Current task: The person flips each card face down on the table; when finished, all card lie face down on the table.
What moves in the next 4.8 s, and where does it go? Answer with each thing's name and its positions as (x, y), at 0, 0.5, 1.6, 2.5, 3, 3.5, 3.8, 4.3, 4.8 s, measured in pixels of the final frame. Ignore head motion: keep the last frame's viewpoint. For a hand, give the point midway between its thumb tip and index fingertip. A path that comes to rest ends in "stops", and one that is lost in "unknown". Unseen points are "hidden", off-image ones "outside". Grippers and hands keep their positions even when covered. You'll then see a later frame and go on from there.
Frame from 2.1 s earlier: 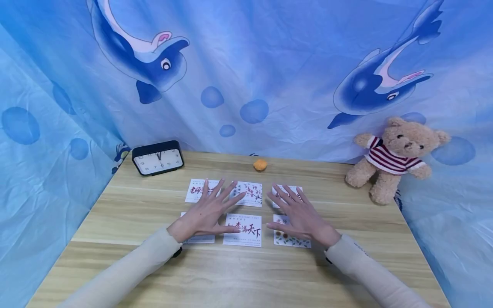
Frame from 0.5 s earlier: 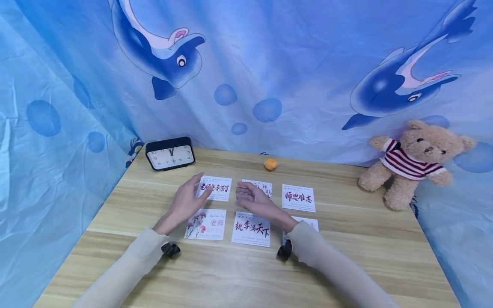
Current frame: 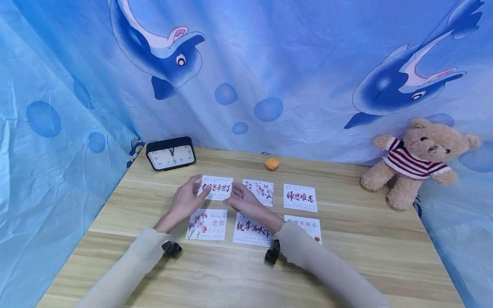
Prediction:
left hand: (200, 181) (203, 186) (212, 185) (198, 177) (193, 183) (193, 188) (193, 189) (193, 190) (191, 181)
right hand: (223, 192) (228, 187) (221, 179) (218, 184) (227, 183) (228, 185) (227, 186) (227, 186) (232, 182)

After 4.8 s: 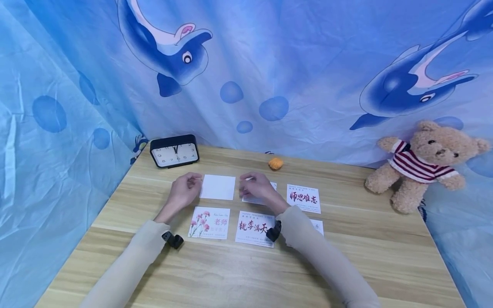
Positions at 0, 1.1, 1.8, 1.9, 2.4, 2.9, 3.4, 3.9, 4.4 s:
left hand: (194, 180) (234, 186) (242, 189) (243, 190) (244, 191) (246, 191) (246, 192) (249, 193) (251, 185)
right hand: (236, 182) (274, 182) (276, 186) (276, 186) (278, 186) (277, 185) (276, 184) (275, 181) (268, 176)

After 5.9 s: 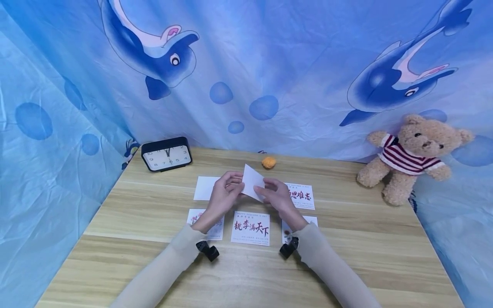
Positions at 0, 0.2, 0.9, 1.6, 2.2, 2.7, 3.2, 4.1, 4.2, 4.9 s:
left hand: (240, 180) (238, 180) (233, 188) (234, 192) (234, 194) (237, 191) (256, 194) (277, 195) (278, 195) (282, 196)
right hand: (255, 184) (258, 185) (265, 187) (265, 190) (265, 191) (265, 190) (281, 188) (310, 194) stops

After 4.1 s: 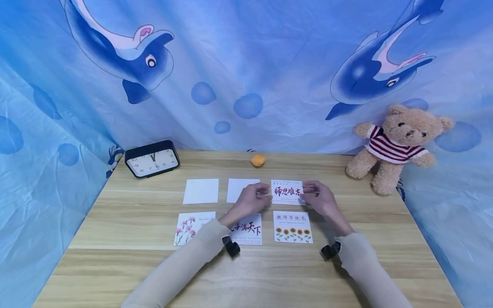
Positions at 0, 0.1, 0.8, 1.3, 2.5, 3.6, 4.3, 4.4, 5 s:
white card with red 师恩难忘 calligraphy: (287, 192) (287, 192) (287, 192) (288, 193) (285, 185) (278, 185) (282, 187) (282, 188) (284, 192)
right hand: (299, 191) (301, 191) (300, 192) (302, 191) (294, 181) (278, 188) (291, 187) (292, 188) (296, 191)

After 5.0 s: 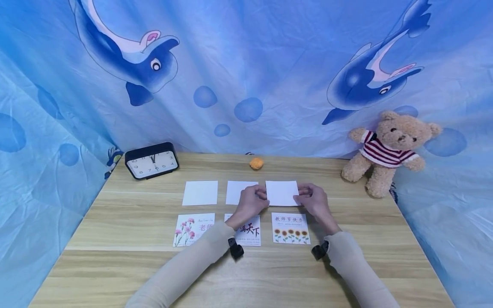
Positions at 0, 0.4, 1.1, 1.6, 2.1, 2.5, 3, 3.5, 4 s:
left hand: (264, 198) (265, 198) (267, 197) (268, 196) (262, 194) (244, 193) (219, 201) (199, 209) (184, 214)
right hand: (294, 193) (294, 193) (294, 195) (294, 194) (287, 193) (268, 195) (245, 204) (226, 215) (212, 223)

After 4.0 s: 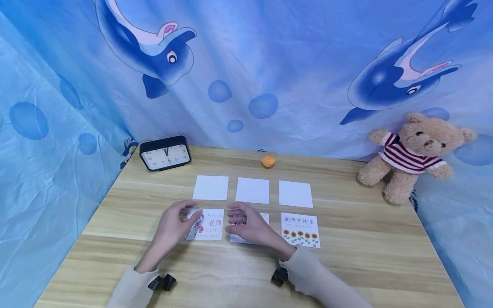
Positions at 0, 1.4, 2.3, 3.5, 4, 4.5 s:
white card with pink carnations: (204, 224) (203, 225) (202, 221) (211, 214) (208, 214) (206, 216)
left hand: (194, 209) (188, 215) (200, 219) (198, 216) (186, 215) (180, 221)
right hand: (221, 220) (215, 219) (217, 211) (207, 218) (218, 215) (220, 214)

